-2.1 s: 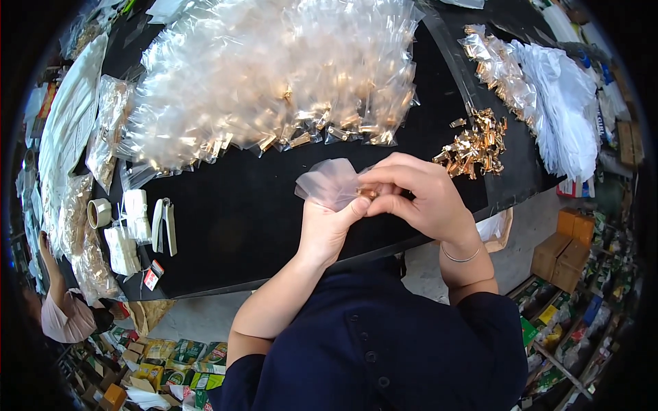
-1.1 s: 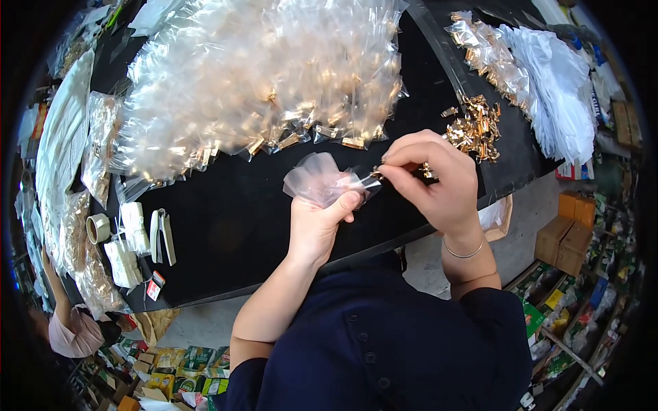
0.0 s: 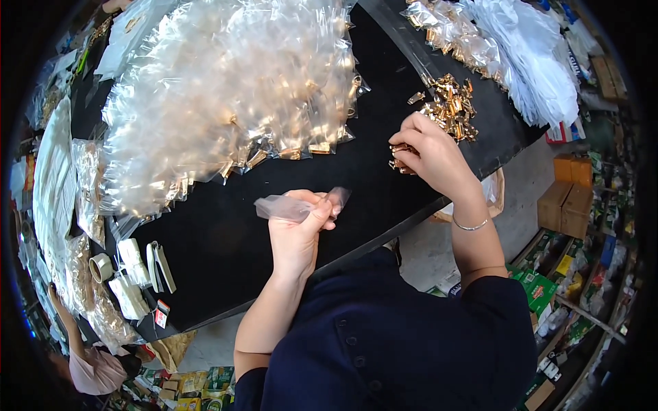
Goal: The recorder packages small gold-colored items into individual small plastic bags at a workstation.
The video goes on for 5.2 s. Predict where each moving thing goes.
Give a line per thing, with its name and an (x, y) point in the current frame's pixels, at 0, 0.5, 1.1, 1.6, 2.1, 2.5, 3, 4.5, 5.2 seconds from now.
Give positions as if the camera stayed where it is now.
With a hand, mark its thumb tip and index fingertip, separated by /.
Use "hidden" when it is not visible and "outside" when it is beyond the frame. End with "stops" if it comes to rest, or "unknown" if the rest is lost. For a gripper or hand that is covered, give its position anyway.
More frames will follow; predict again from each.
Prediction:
bunch of small clear plastic bags: (295, 207) (297, 196) (296, 197) (288, 200) (301, 201) (295, 196) (303, 196) (251, 203) (296, 197)
small gold clip: hidden (354, 164) (348, 166) (343, 168) (330, 205) (353, 142) stops
small gold clip: hidden hidden hidden hidden hidden hidden (365, 176) (314, 158) hidden
left hand: (327, 201)/(319, 198) (328, 201)/(327, 196) (325, 199)/(326, 194) (317, 201)/(316, 195) (332, 206)/(333, 193) (313, 195)/(319, 193) (333, 202)/(328, 195) (261, 199)/(275, 189) (324, 200)/(319, 193)
right hand: (402, 147)/(401, 139) (369, 158)/(372, 149) (359, 176)/(358, 164) (347, 191)/(342, 177) (350, 204)/(347, 194) (390, 115)/(393, 99) (375, 165)/(372, 157) (328, 158)/(325, 148) (383, 164)/(386, 156)

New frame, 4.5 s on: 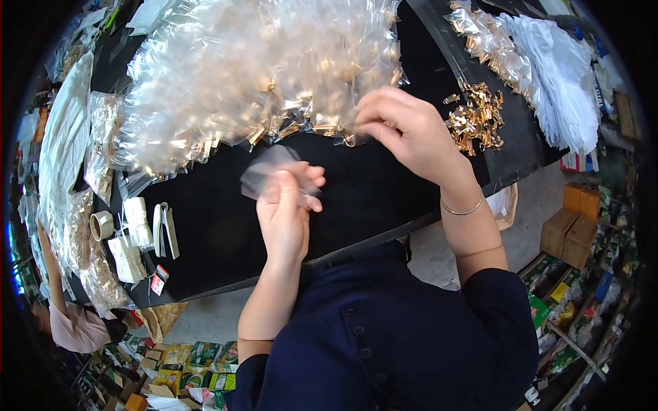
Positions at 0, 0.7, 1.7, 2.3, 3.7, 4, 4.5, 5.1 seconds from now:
bunch of small clear plastic bags: (276, 175) (323, 175) (301, 180) (329, 180) (322, 106) (338, 133) (318, 138) (299, 155)
small gold clip: hidden (400, 149) (342, 148) (342, 148) hidden hidden hidden hidden
small gold clip: hidden hidden hidden hidden hidden hidden (423, 86) (369, 142)
left hand: (288, 172)/(302, 164) (352, 181)/(346, 174) (316, 180)/(324, 172) (358, 192)/(351, 177) (325, 92)/(343, 99) (353, 143)/(369, 152) (330, 145)/(345, 148) (321, 158)/(317, 153)
right hand: (364, 139)/(363, 129) (412, 156)/(416, 148) (405, 134)/(409, 117) (404, 166)/(409, 157) (391, 60)/(400, 37) (455, 80)/(466, 81) (425, 92)/(431, 88) (374, 148)/(380, 142)

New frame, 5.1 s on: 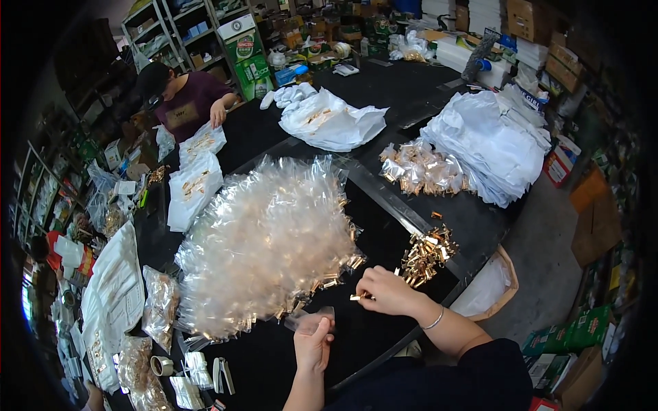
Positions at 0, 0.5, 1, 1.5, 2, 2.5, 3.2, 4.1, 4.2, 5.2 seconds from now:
bunch of small clear plastic bags: (311, 320) (305, 329) (307, 318) (311, 321) (287, 320) (312, 326) (310, 326) (315, 327) (316, 328) (306, 324)
small gold clip: (357, 298) (340, 325) (342, 295) (326, 317) (320, 292) hidden hidden hidden hidden hidden
small gold clip: hidden hidden hidden hidden (344, 314) (343, 309) hidden (331, 320) (326, 321) hidden
left hand: (325, 318)/(322, 316) (322, 325)/(317, 325) (325, 315)/(323, 314) (333, 321)/(329, 316) (301, 315)/(301, 310) (326, 322)/(322, 316) (329, 324)/(327, 314) (331, 325)/(330, 314) (330, 324)/(330, 314) (303, 318)/(314, 314)
right hand: (362, 300)/(364, 295) (344, 327)/(347, 321) (344, 298)/(345, 293) (336, 314)/(330, 308) (324, 284)/(318, 279) (353, 312)/(344, 307) (332, 334)/(319, 319) (335, 314)/(335, 308) (331, 318)/(331, 312) (333, 277)/(334, 274)

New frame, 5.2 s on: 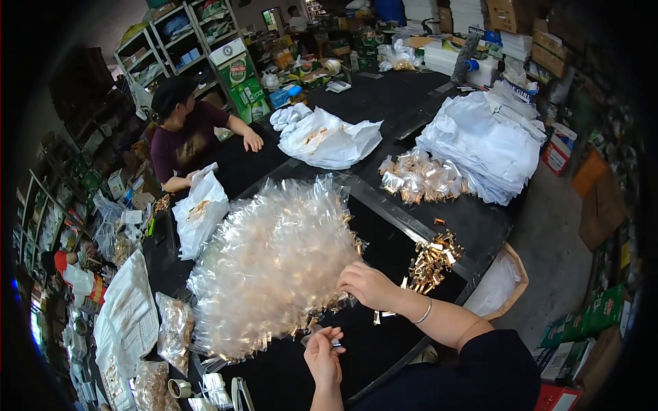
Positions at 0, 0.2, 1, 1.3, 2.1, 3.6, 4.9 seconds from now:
bunch of small clear plastic bags: (321, 338) (321, 339) (322, 335) (322, 334) hidden (328, 356) (330, 360)
small gold clip: hidden hidden hidden hidden hidden (358, 333) (334, 338)
right hand: (343, 290)/(344, 288) (344, 301)/(344, 298) (346, 282)/(344, 269) (346, 282)/(345, 273) (348, 280)/(348, 272) (360, 337)/(363, 329) (339, 338)/(338, 332)

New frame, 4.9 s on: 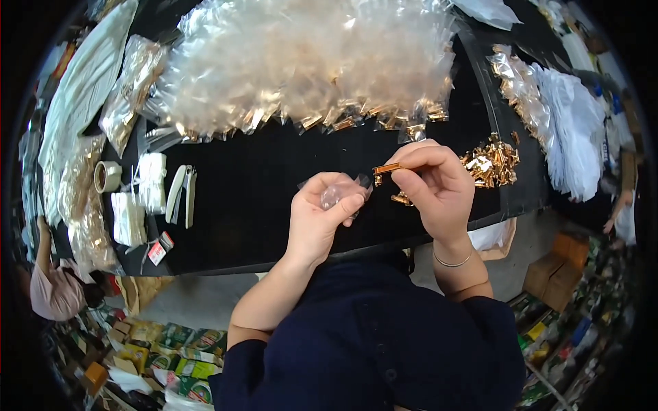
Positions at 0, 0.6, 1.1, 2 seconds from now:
bunch of small clear plastic bags: (340, 193) (336, 199) (326, 194) (338, 205)
small gold clip: (387, 169) (348, 193) (353, 138) (353, 138)
small gold clip: (401, 199) (401, 199) (401, 199) (345, 202)
left hand: (356, 194)/(348, 183) (356, 198)/(351, 180) (325, 183)/(336, 175) (362, 210)/(357, 187)
right hand: (394, 173)/(401, 164) (362, 198)/(362, 187) (384, 134)/(388, 124) (355, 205)/(359, 196)

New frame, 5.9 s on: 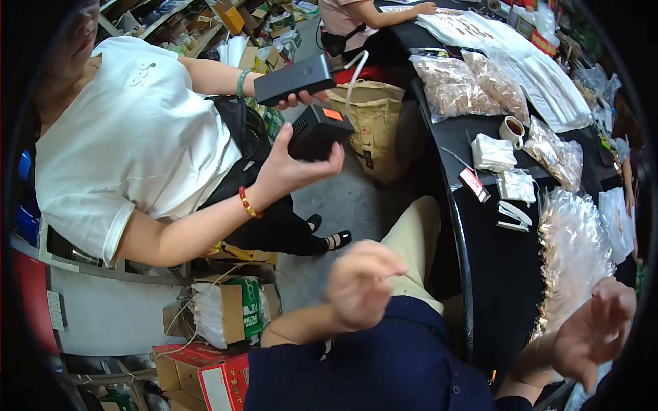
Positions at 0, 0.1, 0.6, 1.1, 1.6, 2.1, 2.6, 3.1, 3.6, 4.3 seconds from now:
black box device with fan: (320, 134) (320, 134) (320, 134) (320, 134) (320, 134) (320, 134) (317, 159) (318, 170) (316, 176) (311, 181)
left hand: (389, 278)/(386, 269) (416, 271)/(415, 262) (407, 266)/(409, 260) (410, 282)/(413, 262) (405, 291)/(415, 264) (404, 292)/(413, 267) (406, 290)/(414, 261) unknown

